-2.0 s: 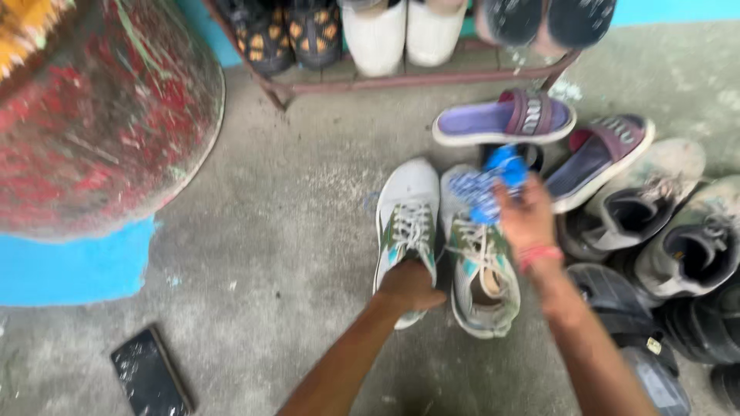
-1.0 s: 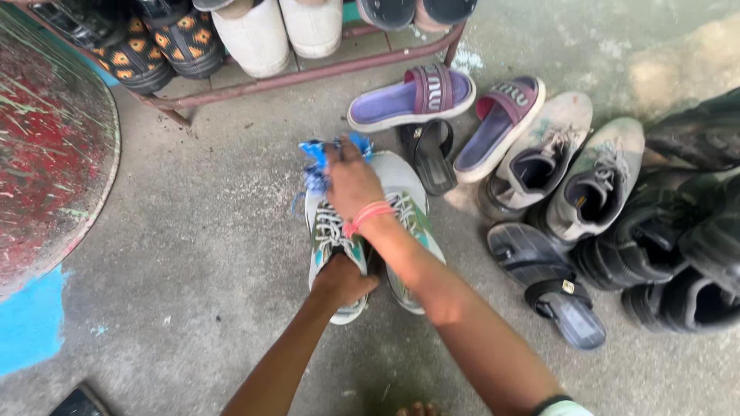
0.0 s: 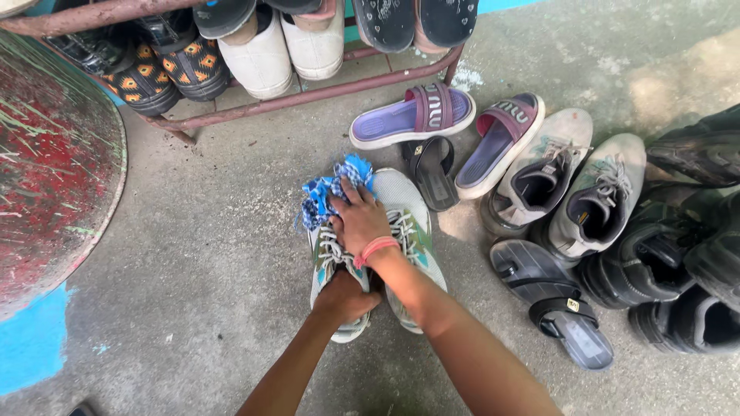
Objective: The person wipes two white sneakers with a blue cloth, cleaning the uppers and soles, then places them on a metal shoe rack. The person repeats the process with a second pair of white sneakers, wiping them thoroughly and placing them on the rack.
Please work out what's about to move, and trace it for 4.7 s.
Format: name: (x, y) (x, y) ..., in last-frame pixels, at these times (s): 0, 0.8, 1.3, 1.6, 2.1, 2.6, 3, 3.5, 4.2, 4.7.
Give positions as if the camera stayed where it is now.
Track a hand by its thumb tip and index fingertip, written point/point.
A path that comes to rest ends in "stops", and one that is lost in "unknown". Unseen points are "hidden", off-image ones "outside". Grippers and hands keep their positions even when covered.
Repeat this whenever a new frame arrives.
white sneaker with teal accents: (408, 243) (408, 243) (408, 243) (408, 243) (408, 243) (408, 243) (399, 271) (399, 249) (391, 248) (390, 249)
blue checkered cloth: (334, 188) (334, 189) (329, 214) (385, 168) (395, 189) (408, 230) (399, 227) (384, 178) (364, 179) (431, 226)
left hand: (376, 298)/(357, 290) (374, 304)/(357, 281) (375, 299)/(348, 289) (377, 299)/(355, 283) (377, 295)/(355, 283) (378, 296)/(360, 284) (366, 284)/(351, 283) (386, 281)/(350, 264) stops
right hand: (332, 219)/(330, 197) (340, 206)/(333, 185) (352, 217)/(347, 201) (384, 188)/(379, 168) (385, 211)/(385, 188) (413, 301)/(395, 220) (394, 275)/(383, 208) (385, 191)/(377, 169) (380, 194)/(373, 192) (447, 214)/(450, 210)

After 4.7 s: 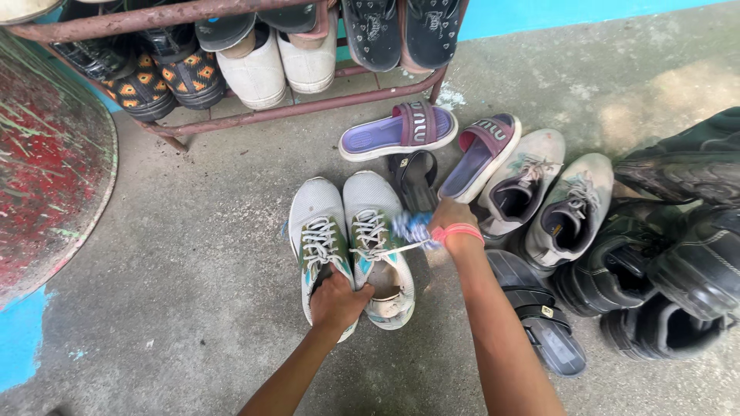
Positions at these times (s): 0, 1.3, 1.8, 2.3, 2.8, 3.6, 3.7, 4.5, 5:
white sneaker with teal accents: (320, 252) (287, 201) outside outside outside outside outside outside outside
white sneaker with teal accents: (378, 250) (367, 217) outside outside outside outside outside outside outside
blue checkered cloth: (416, 228) (465, 290) (465, 290) hidden hidden hidden hidden hidden hidden
left hand: (371, 289)/(338, 272) (334, 228)/(309, 228) (285, 45)/(249, 53) outside outside outside outside outside outside
right hand: (432, 222)/(435, 218) (368, 221)/(396, 169) (384, 34)/outside outside outside outside outside outside outside

